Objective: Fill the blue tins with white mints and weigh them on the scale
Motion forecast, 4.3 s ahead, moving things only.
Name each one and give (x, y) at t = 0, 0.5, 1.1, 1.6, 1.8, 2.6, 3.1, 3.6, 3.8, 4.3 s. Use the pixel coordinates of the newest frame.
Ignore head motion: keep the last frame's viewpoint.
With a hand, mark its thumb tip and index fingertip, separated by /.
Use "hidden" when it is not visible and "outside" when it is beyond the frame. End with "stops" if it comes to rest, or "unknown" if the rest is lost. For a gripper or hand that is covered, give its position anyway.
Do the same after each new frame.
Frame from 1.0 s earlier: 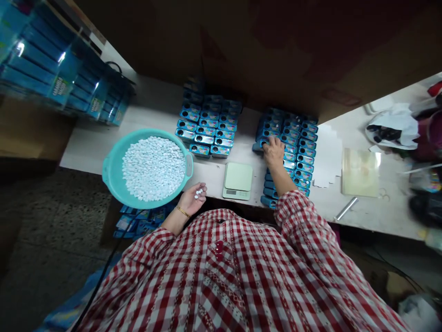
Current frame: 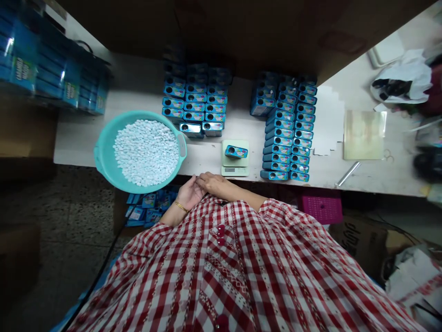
handful of white mints: hidden hidden hidden hidden (149, 155) (182, 162) (212, 153) (203, 156) (203, 160) (196, 168)
left hand: (196, 176)/(201, 175) (217, 157)/(225, 154) (179, 144)/(176, 138) (174, 151)/(170, 149) (144, 147)/(151, 149) (183, 154)/(185, 154) (209, 144)/(212, 144) (201, 149)/(203, 148) (200, 154)/(202, 152) (193, 161)/(195, 159)
right hand: (201, 186)/(199, 184) (225, 161)/(220, 159) (237, 149)/(233, 148) (243, 152)/(239, 151) (241, 157)/(237, 156) (187, 165)/(184, 161) (223, 152)/(218, 150) (232, 151)/(227, 147) (235, 148)/(230, 146) (252, 149)/(255, 139)

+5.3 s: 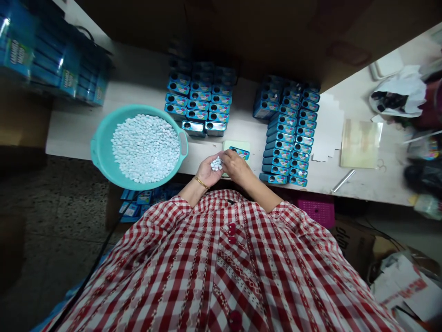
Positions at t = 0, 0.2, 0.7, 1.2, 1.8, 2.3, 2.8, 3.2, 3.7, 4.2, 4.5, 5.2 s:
handful of white mints: (216, 164) (218, 162) (212, 157) (196, 166) (201, 166) (204, 174) (198, 180) (213, 165) (201, 187) (204, 182) (201, 180) (183, 181)
left hand: (218, 156)/(223, 149) (219, 154)/(224, 149) (212, 151)/(215, 146) (194, 159)/(197, 154) (199, 160)/(203, 154) (206, 168)/(213, 161) (199, 172)/(204, 166) (214, 158)/(218, 154) (205, 180)/(209, 174) (205, 176)/(210, 170) (202, 174)/(207, 167) (184, 175)/(187, 168)
right hand: (223, 163)/(218, 158) (226, 160)/(222, 158) (235, 150)/(230, 150) (258, 149)/(253, 147) (240, 152)/(230, 151) (210, 177)/(207, 173) (205, 180)/(203, 178) (235, 154)/(231, 153) (208, 186)/(205, 185) (227, 160)/(223, 161) (250, 151)/(246, 150) (238, 158)/(238, 149)

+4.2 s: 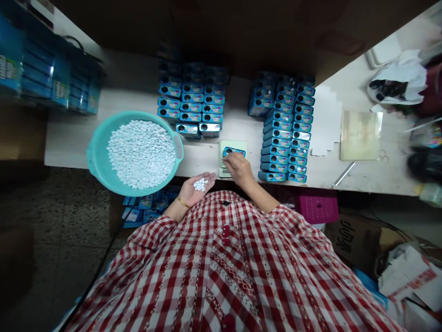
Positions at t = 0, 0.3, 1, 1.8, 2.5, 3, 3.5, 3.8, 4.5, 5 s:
blue mint tin: (235, 153) (235, 153) (232, 154) (193, 140) stops
blue mint tin: (260, 107) (260, 107) (260, 107) (259, 105) (235, 153) (235, 151) (235, 151) (235, 151) (241, 91) (235, 84)
handful of white mints: (201, 184) (198, 182) (181, 184) (184, 178) (202, 175) (193, 187) (203, 180) (204, 179) (184, 182) (185, 182)
left hand: (202, 178)/(207, 172) (199, 176)/(203, 169) (181, 178)/(183, 171) (184, 171)/(187, 164) (201, 165)/(208, 160) (195, 176)/(203, 170) (205, 170)/(212, 165) (207, 169)/(211, 167) (184, 175)/(184, 173) (186, 176)/(186, 173)
right hand: (222, 161)/(219, 162) (245, 151)/(242, 150) (234, 158)/(234, 149) (259, 109)/(257, 104) (221, 165)/(218, 160) (197, 191)/(195, 186) (207, 181)/(205, 182) (207, 183)/(203, 181) (244, 91)/(246, 82) (263, 96)/(262, 92)

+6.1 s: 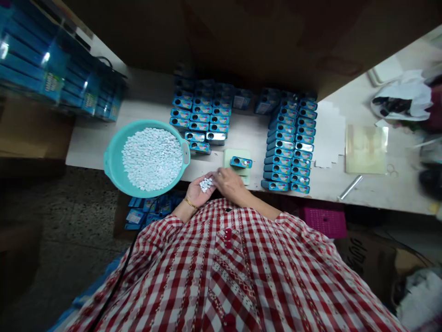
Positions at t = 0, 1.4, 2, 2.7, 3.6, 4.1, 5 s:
handful of white mints: (206, 184) (222, 167) (212, 172) (200, 194) (205, 189) stops
left hand: (206, 177)/(211, 171) (225, 159)/(228, 154) (213, 164)/(217, 158) (205, 183)/(213, 178) (207, 178)/(217, 174) stops
right hand: (218, 180)/(215, 175) (237, 162)/(232, 159) (240, 163)/(236, 162) (205, 194)/(203, 194) (211, 191)/(206, 188) (211, 186)/(208, 185) (206, 193)/(204, 192)

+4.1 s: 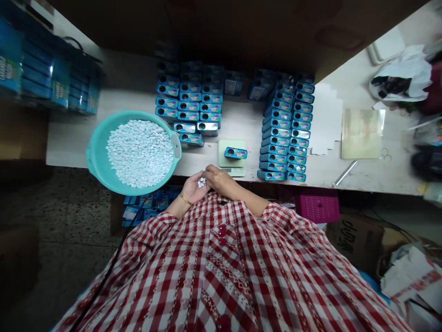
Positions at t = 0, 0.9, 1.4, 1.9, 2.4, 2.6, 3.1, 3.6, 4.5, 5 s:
blue mint tin: (236, 153) (236, 153) (236, 153) (236, 153) (236, 153) (236, 153) (236, 153) (236, 145) (232, 95) (232, 95)
blue mint tin: (260, 89) (260, 89) (260, 89) (260, 89) (260, 89) (260, 89) (260, 89) (260, 89) (249, 110) (232, 152)
handful of white mints: (202, 183) (200, 185) (199, 186) (205, 181) (209, 171) (201, 173) (200, 169) (197, 167) (199, 173) (200, 168)
left hand: (203, 172)/(209, 167) (201, 172)/(210, 167) (201, 174)/(212, 169) (207, 171)/(210, 170) (211, 167)/(215, 160) (204, 171)/(205, 164) (202, 167)/(202, 161) (197, 164)/(197, 159) (199, 169)/(199, 163) (205, 170)/(206, 165)
right hand: (205, 180)/(202, 179) (201, 187)/(198, 186) (202, 185)/(199, 185) (210, 180)/(206, 179) (239, 152)/(235, 151) (255, 146)/(252, 145) (238, 162)/(240, 144) (242, 149)/(239, 140) (255, 112)/(250, 113) (238, 157)/(236, 151)

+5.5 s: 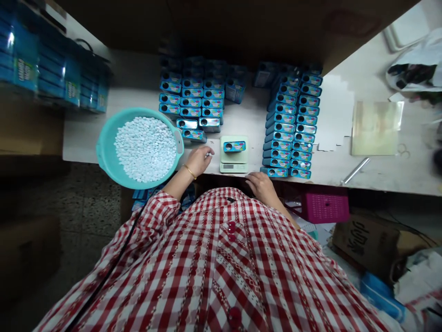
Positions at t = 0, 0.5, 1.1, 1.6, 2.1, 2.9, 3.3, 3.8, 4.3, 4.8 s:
blue mint tin: (234, 147) (234, 147) (234, 147) (234, 147) (234, 147) (234, 147) (234, 147) (234, 147) (235, 147) (235, 100)
handful of white mints: hidden hidden hidden hidden hidden (188, 161) (212, 164) (203, 160) (195, 156) (186, 158)
left hand: (211, 158)/(215, 157) (225, 148)/(230, 151) (227, 148)/(231, 145) (172, 148)/(165, 141) unknown
right hand: (247, 181)/(244, 177) (253, 186)/(250, 183) (254, 186)/(251, 183) (249, 182)/(247, 180) (244, 183)/(241, 181) (242, 152)/(242, 147) (217, 156)/(214, 154) (239, 144)/(237, 138) (237, 155)/(237, 139) (239, 107)/(240, 97)

